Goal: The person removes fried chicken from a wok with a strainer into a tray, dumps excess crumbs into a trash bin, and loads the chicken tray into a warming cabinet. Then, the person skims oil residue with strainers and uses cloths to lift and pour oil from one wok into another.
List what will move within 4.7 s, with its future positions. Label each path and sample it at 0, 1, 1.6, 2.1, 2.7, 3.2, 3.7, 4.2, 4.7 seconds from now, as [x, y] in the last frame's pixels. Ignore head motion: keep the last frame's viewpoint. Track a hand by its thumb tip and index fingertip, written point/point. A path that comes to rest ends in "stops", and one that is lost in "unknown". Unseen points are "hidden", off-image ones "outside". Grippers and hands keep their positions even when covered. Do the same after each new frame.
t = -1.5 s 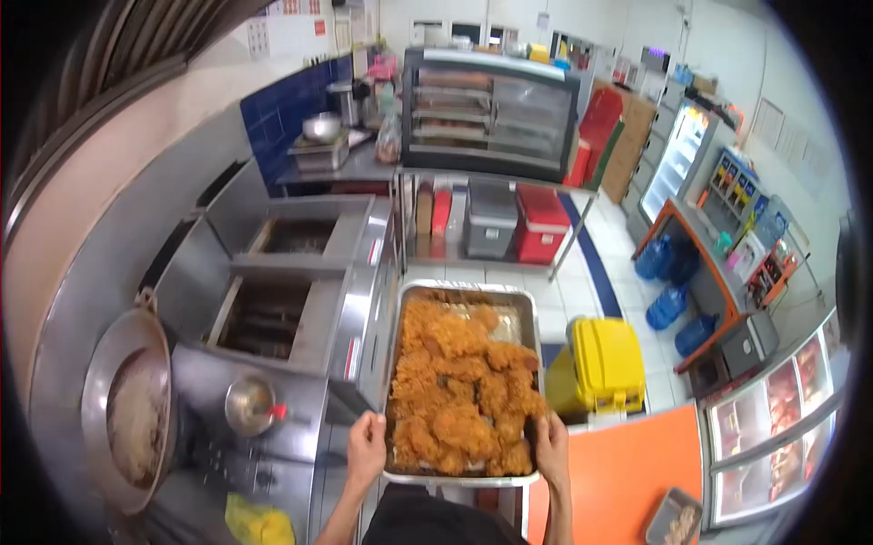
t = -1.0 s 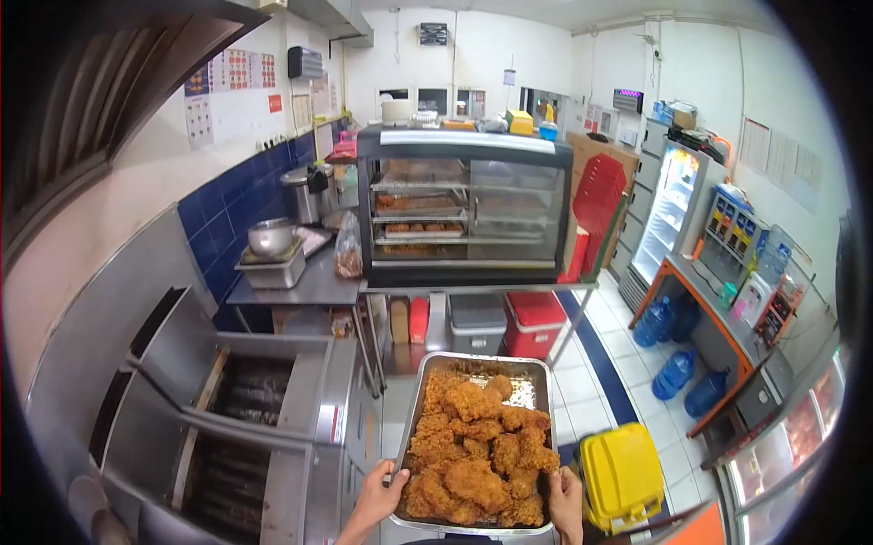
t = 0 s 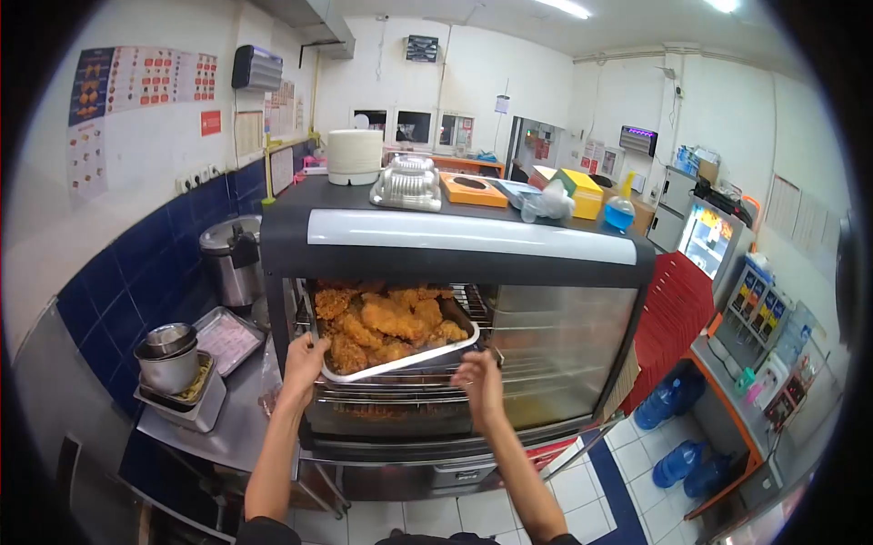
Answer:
metal tray of fried chicken: [389, 324] hidden [392, 298] [390, 295] hidden hidden hidden hidden hidden
sliding glass cabinet door: [557, 354] [557, 354] [557, 354] [557, 354] [369, 361] [315, 444] hidden hidden hidden
left hand: [326, 339]/[326, 345] [437, 346]/[441, 346] [377, 356]/[380, 365] [386, 407]/[392, 408] outside outside unknown
right hand: [487, 352]/[464, 357] [491, 346]/[479, 353] [444, 290]/[428, 290] [491, 393]/[490, 390] [391, 396]/[391, 376] [302, 468]/[296, 437] unknown

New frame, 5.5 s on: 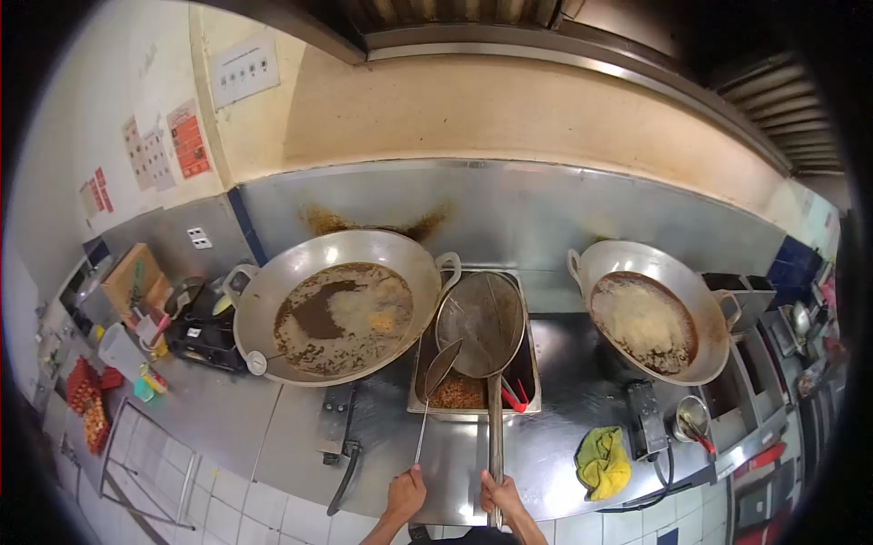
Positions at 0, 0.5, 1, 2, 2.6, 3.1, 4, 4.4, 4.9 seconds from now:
large mesh strainer with thick steel handle: [480, 324] [481, 347] [485, 348] [488, 342] [497, 317] [453, 181] [409, 201] [431, 206] [427, 211]
small mesh skimmer with wire handle: [442, 368] [492, 347] [460, 342] [467, 350] [467, 355] [383, 254] [334, 293] [381, 316] [376, 279]
left hand: [416, 469]/[417, 484] [458, 470]/[460, 489] [460, 464]/[468, 484] [462, 468]/[469, 487] [459, 480]/[463, 495] [301, 432]/[320, 425] [272, 331]/[293, 321] [295, 358]/[316, 348] [357, 320]/[361, 315]
right hand: [483, 471]/[487, 487] [458, 512]/[462, 526] [477, 519]/[483, 526] [507, 523]/[515, 526] [527, 507]/[536, 511] [496, 407]/[497, 432] [426, 404]/[432, 429] [461, 428]/[460, 450] [469, 439]/[466, 459]

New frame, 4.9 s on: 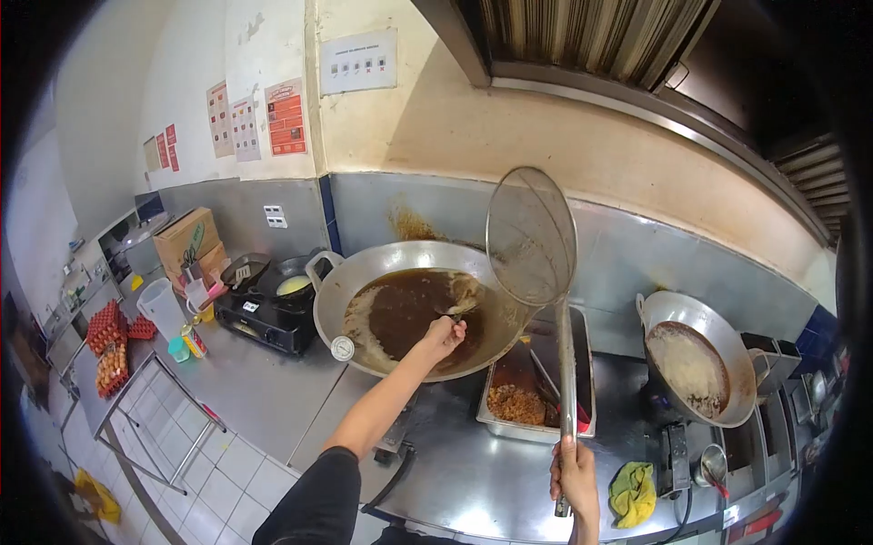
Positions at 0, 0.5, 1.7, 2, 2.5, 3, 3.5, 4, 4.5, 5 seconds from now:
large mesh strainer with thick steel handle: [531, 237] [533, 251] [550, 268] [591, 270] [620, 307] [599, 352] [610, 359] [627, 354] [640, 332] [754, 309]
small mesh skimmer with wire handle: [462, 292] [406, 277] [432, 330] [465, 322] [487, 308] [478, 294] [501, 306] [542, 388] [550, 375] [559, 370]
left hand: [454, 326]/[459, 321] [399, 303]/[404, 301] [350, 329]/[376, 325] [381, 336]/[403, 328] [415, 345]/[428, 332] [422, 375]/[425, 351] [439, 402]/[445, 380] [480, 460]/[489, 433] [503, 472]/[510, 443] [508, 467]/[513, 443]
right hand: [570, 436]/[557, 458] [567, 452]/[555, 473] [560, 471]/[544, 492] [584, 478]/[564, 497] [609, 485]/[589, 505] [600, 498]/[580, 516] [593, 511]/[575, 529] [604, 506]/[591, 521] [636, 485]/[621, 504] [764, 421]/[750, 448]

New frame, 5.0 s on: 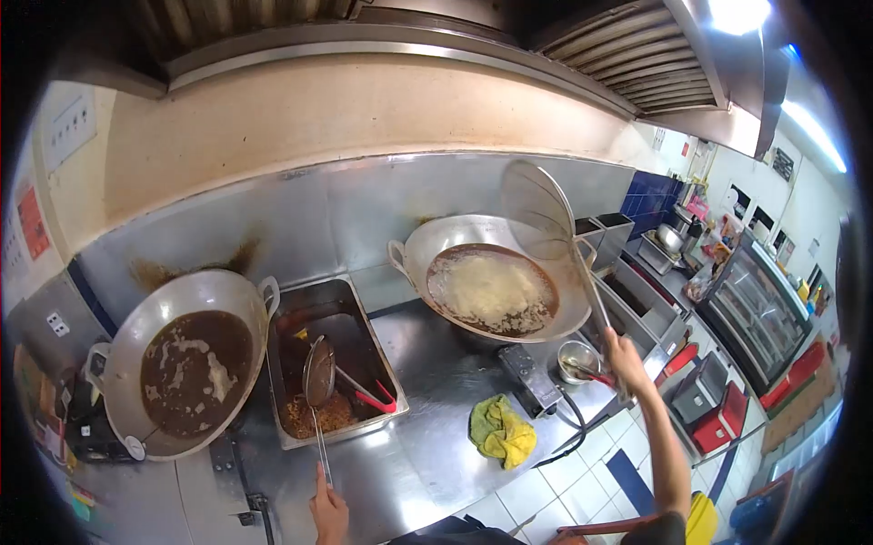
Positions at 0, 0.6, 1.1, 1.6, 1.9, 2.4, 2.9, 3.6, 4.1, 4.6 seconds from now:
large mesh strainer with thick steel handle: [537, 210] [530, 263] [481, 275] [521, 259] [541, 256] [506, 250] [326, 337] [338, 343] [345, 339] [347, 341]
small mesh skimmer with wire handle: [319, 371] [309, 367] [325, 361] [346, 365] [352, 365] [323, 387] [307, 366] [319, 357] [334, 359] [327, 353]
left hand: [329, 490]/[316, 467] [322, 483]/[308, 459] [343, 483]/[330, 459] [386, 487]/[367, 466] [399, 483]/[379, 464] [363, 488]/[346, 468] [359, 488]/[339, 469] [383, 464]/[366, 449] [385, 466]/[369, 453] [380, 468]/[360, 452]
right hand: [610, 327]/[607, 358] [594, 332]/[594, 359] [552, 349]/[555, 366] [549, 347]/[550, 360] [564, 349]/[558, 367] [562, 392]/[549, 421] [442, 470]/[445, 493] [446, 479]/[452, 499] [453, 478]/[458, 489] [458, 479]/[465, 487]

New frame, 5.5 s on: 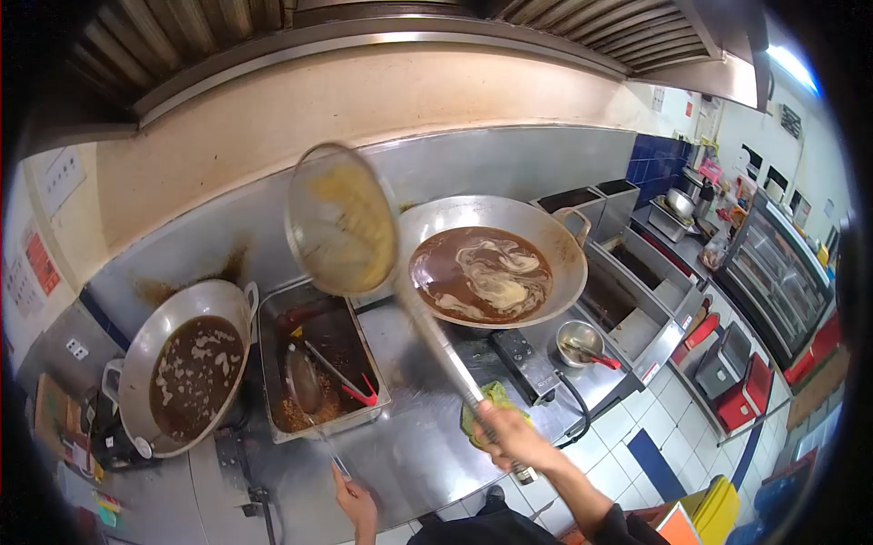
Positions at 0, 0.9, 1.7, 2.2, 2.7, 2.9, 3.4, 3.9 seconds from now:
large mesh strainer with thick steel handle: [342, 221] [536, 244] [454, 248] [477, 234] [324, 245] [300, 291] [312, 341] [314, 334]
small mesh skimmer with wire handle: [303, 379] [309, 384] [296, 352] [295, 381] [257, 334] [285, 320] [294, 369] [305, 354]
left hand: [348, 482]/[332, 465] [376, 479]/[357, 462] [352, 462]/[334, 444] [358, 477]/[343, 462] [341, 461]/[321, 447] [350, 454]/[332, 438] [349, 457]/[336, 442] [358, 453]/[345, 437]
right hand: [485, 404]/[482, 439] [624, 307]/[631, 331] [539, 335]/[543, 353] [536, 367]/[524, 394] [443, 421]/[437, 452] [414, 446]/[417, 472] [420, 467]/[426, 490] [425, 468]/[432, 488]

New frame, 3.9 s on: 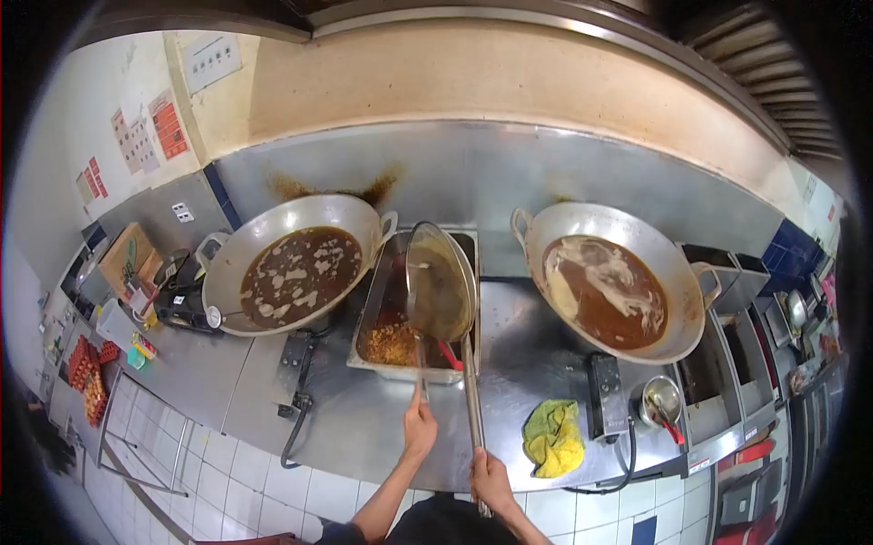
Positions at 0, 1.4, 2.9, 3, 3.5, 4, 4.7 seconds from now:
large mesh strainer with thick steel handle: [441, 282] [470, 257] [601, 270] [601, 264] [641, 260] [542, 213] [426, 286]
small mesh skimmer with wire handle: [421, 297] [409, 284] [408, 317] [411, 316] [421, 331] [399, 323] [420, 287]
left hand: [424, 409]/[419, 388] [410, 409]/[400, 385] [410, 430]/[405, 407] [413, 432]/[407, 409] [424, 435]/[415, 417] [411, 426]/[403, 409] [399, 402]/[399, 384]
right hand: [479, 451]/[473, 472] [521, 453]/[513, 470] [657, 384]/[654, 404] [650, 379]/[647, 399] [644, 401]/[625, 423] [573, 437]/[546, 465] [449, 450]/[435, 474]

